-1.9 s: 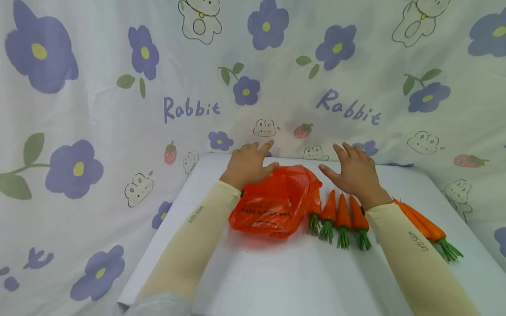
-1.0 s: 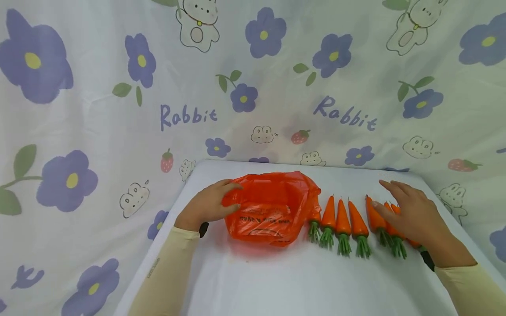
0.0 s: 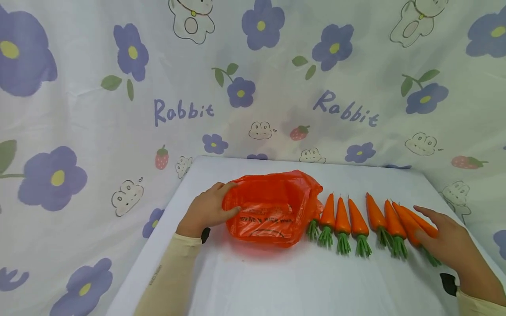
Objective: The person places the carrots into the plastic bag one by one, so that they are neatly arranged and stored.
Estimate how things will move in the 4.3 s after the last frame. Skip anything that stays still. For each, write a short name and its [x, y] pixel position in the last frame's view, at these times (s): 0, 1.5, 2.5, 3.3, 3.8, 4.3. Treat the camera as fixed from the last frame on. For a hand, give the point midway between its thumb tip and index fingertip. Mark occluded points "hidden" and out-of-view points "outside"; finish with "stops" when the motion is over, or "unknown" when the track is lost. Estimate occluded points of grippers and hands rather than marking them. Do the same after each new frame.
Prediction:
orange carrot with green leaves: [424, 226] hidden [431, 229] [434, 231] [436, 231] [441, 228]

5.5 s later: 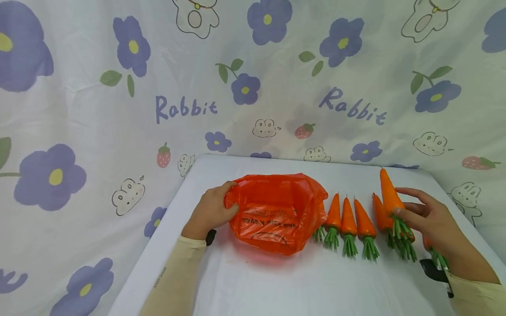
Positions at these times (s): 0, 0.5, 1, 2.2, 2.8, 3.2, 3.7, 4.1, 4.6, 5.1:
orange carrot with green leaves: [392, 199] [347, 195] [299, 190] [253, 207] [256, 205] [253, 202] stops
right hand: [389, 200] [345, 197] [296, 195] [243, 211] [243, 206] [248, 203] stops

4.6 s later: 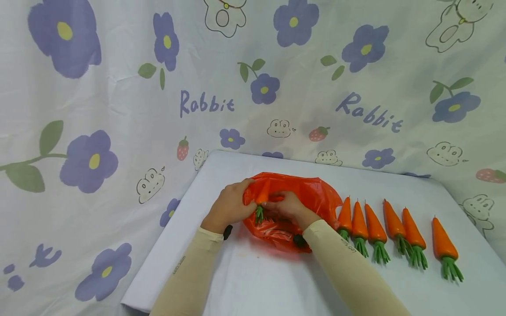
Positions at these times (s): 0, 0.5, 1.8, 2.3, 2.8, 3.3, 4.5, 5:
right hand: [257, 201] [261, 201] [338, 214] [369, 219] [387, 221] [401, 224] [408, 234] [406, 238]

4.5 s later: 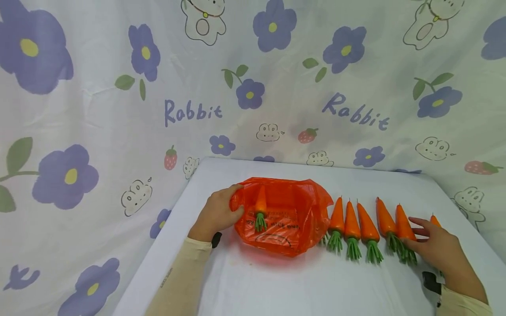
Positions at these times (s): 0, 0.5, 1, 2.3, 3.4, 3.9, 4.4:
orange carrot with green leaves: [404, 227] [405, 229] [406, 228] [394, 213] [290, 172] [249, 182] [253, 208]
right hand: [401, 232] [400, 235] [400, 232] [390, 216] [286, 175] [243, 185] [248, 209]

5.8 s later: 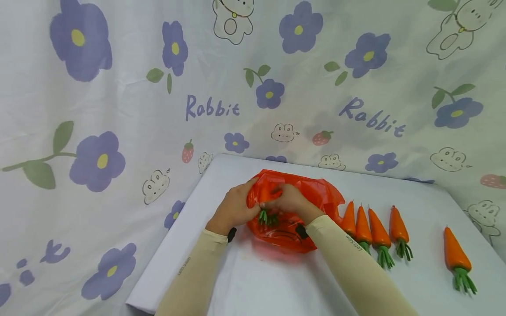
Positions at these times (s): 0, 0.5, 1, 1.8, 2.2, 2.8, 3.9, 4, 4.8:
right hand: [258, 200] [260, 200] [263, 198] [291, 200] [321, 214] [370, 222] [403, 215] [402, 217] [395, 228]

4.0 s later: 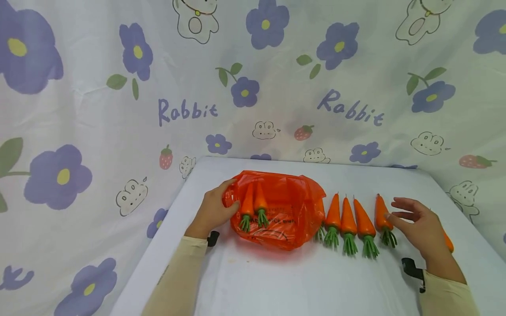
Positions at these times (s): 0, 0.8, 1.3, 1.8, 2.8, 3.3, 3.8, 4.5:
right hand: [384, 206] [378, 218] [378, 218] [378, 219] [376, 219] [377, 219] [382, 216] [377, 212]

